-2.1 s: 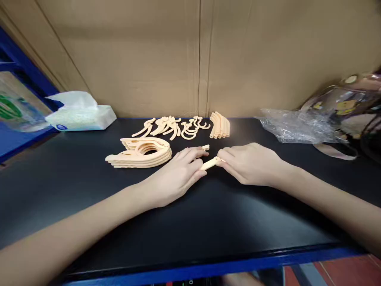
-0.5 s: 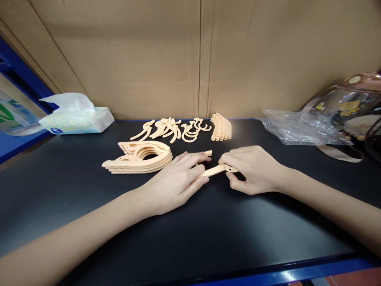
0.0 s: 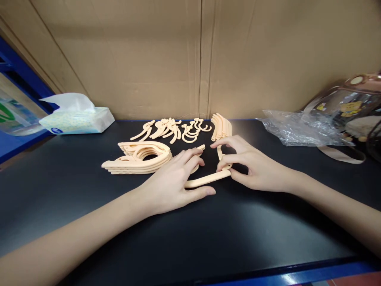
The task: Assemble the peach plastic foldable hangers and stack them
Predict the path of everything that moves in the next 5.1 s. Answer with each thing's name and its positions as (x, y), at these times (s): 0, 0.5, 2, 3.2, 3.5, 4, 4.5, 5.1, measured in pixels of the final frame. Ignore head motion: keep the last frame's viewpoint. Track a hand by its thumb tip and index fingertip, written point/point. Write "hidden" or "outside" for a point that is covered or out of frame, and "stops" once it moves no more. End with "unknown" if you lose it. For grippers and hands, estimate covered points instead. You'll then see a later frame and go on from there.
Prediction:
peach folded plastic hanger: (210, 173) (211, 176) (217, 180) (208, 163) (208, 165) (148, 143) (141, 150) (141, 151)
left hand: (213, 190)/(205, 169) (214, 195)/(204, 157) (196, 176)/(210, 163) (212, 186)/(208, 148) (211, 188)/(210, 149) (146, 153)/(148, 128) (138, 158)/(141, 135) (138, 160)/(142, 137)
right hand: (229, 170)/(223, 177) (219, 181)/(232, 177) (228, 160)/(227, 162) (223, 149)/(237, 163) (222, 152)/(232, 166) (222, 170)/(216, 162) stops

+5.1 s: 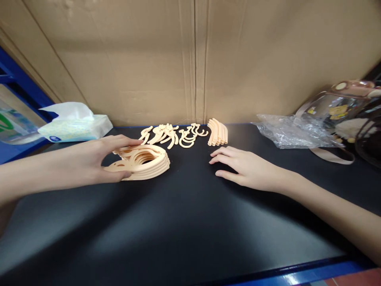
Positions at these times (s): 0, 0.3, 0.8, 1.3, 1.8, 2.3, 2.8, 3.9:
peach curved hanger arm: hidden hidden hidden (222, 132) (218, 129) (210, 155) (207, 158) (214, 159)
peach curved hanger arm: hidden hidden hidden (225, 131) (220, 126) (212, 152) (208, 154) (215, 156)
left hand: (136, 167)/(140, 144) (139, 169)/(143, 137) (213, 195)/(218, 171) unknown
right hand: (218, 174)/(211, 168) (219, 173)/(212, 167) (225, 129)/(225, 129) (214, 130)/(221, 131) (216, 129)/(216, 125) (214, 157)/(214, 155) (210, 158)/(207, 155) (190, 129)/(200, 131)

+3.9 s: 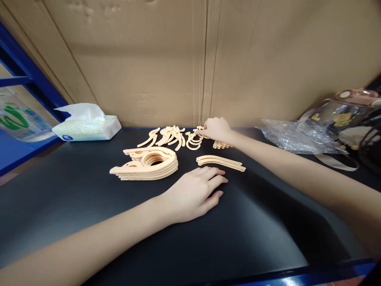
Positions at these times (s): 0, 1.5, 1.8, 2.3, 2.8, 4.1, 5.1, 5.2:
peach hanger hook: hidden (225, 184) (216, 195) (209, 197) (210, 196) (214, 197) (210, 200) (204, 202)
peach hanger hook: hidden (232, 183) (226, 180) (219, 179) (221, 172) hidden (202, 135) (202, 135)
pair of peach hanger end pieces: hidden hidden hidden hidden hidden (179, 136) (186, 125) (194, 134)
left hand: (222, 193)/(228, 184) (217, 177)/(221, 176) (208, 176)/(216, 171) (205, 180)/(213, 172) (216, 198)/(215, 182) (214, 197)/(218, 184) (216, 206)/(214, 187) (219, 211)/(211, 189)
right hand: (197, 132)/(206, 133) (233, 194)/(241, 196) (226, 189)/(236, 193) (216, 187)/(227, 191) (221, 181)/(231, 187) (173, 137)/(186, 134) (189, 129)/(196, 135) (200, 140)/(204, 143)

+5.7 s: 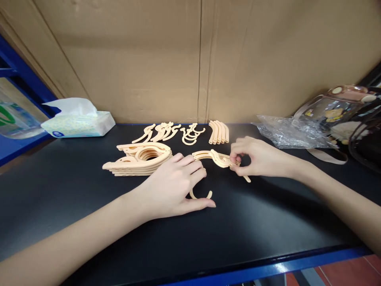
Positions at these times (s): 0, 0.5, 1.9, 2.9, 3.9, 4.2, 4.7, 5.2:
peach curved hanger arm: (207, 156) (207, 156) (207, 156) (215, 160) (219, 173) (194, 185) (200, 178) (202, 177)
peach hanger hook: (196, 198) (198, 193) (200, 192) (215, 139) (219, 142) (217, 143) (224, 139) (224, 145)
pair of peach hanger end pieces: (227, 163) (224, 171) (238, 176) stops
left hand: (215, 204)/(204, 180) (215, 200)/(204, 177) (194, 193)/(194, 195) (200, 166)/(195, 164) (209, 155)/(209, 154) (211, 156)/(211, 167) (212, 178)/(218, 167) (216, 178)/(211, 179)
right hand: (236, 168)/(240, 169) (228, 174)/(235, 175) (217, 174)/(204, 163) (227, 149)/(227, 154) (229, 146)/(221, 142) (227, 146)/(219, 147) (226, 152)/(224, 150) (225, 158)/(220, 137)

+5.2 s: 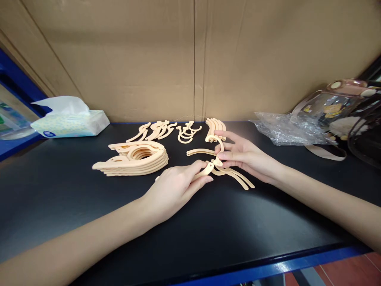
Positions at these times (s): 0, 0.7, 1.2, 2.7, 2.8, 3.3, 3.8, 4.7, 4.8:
peach curved hanger arm: (195, 176) (199, 175) (199, 176) (201, 177) (201, 177) (199, 176) (175, 191) stops
peach curved hanger arm: (207, 151) (207, 151) (207, 151) (207, 151) (207, 151) (207, 151) (215, 146) (224, 160) (224, 160)
peach hanger hook: (218, 142) (218, 144) (219, 144) (220, 144) (221, 144) (220, 144) (193, 145) stops
left hand: (210, 177)/(205, 178) (209, 180)/(208, 181) (209, 180)/(207, 178) (208, 181)/(201, 186) (207, 180)/(199, 187) (205, 179)/(206, 175) (200, 161)/(195, 172) (196, 158)/(205, 158) (196, 159)/(206, 158)
right hand: (219, 156)/(214, 134) (217, 159)/(210, 138) (217, 161)/(211, 137) (216, 157)/(213, 141) (216, 157)/(213, 141) (216, 152)/(214, 142) (225, 144)/(225, 152) (218, 165)/(247, 160) (218, 165)/(248, 160)

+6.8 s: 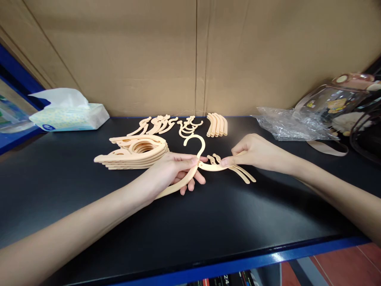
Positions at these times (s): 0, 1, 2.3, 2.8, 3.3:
peach curved hanger arm: (179, 185) (173, 177) (222, 155) (223, 142) (218, 148)
peach curved hanger arm: (221, 167) (220, 149) (218, 137) (225, 130) (222, 135)
peach hanger hook: (200, 140) (211, 146) (219, 146) (228, 136) (219, 141)
pair of peach hanger end pieces: (235, 168) (235, 168) (235, 168) (234, 166) (226, 178)
left hand: (203, 160)/(209, 163) (213, 174)/(190, 184) (203, 159)/(200, 147) (218, 191)/(223, 166) (211, 180)/(217, 173)
right hand: (219, 164)/(253, 155) (231, 140)/(228, 136) (227, 167)/(235, 164) (231, 152)/(239, 150) (227, 153)/(222, 152)

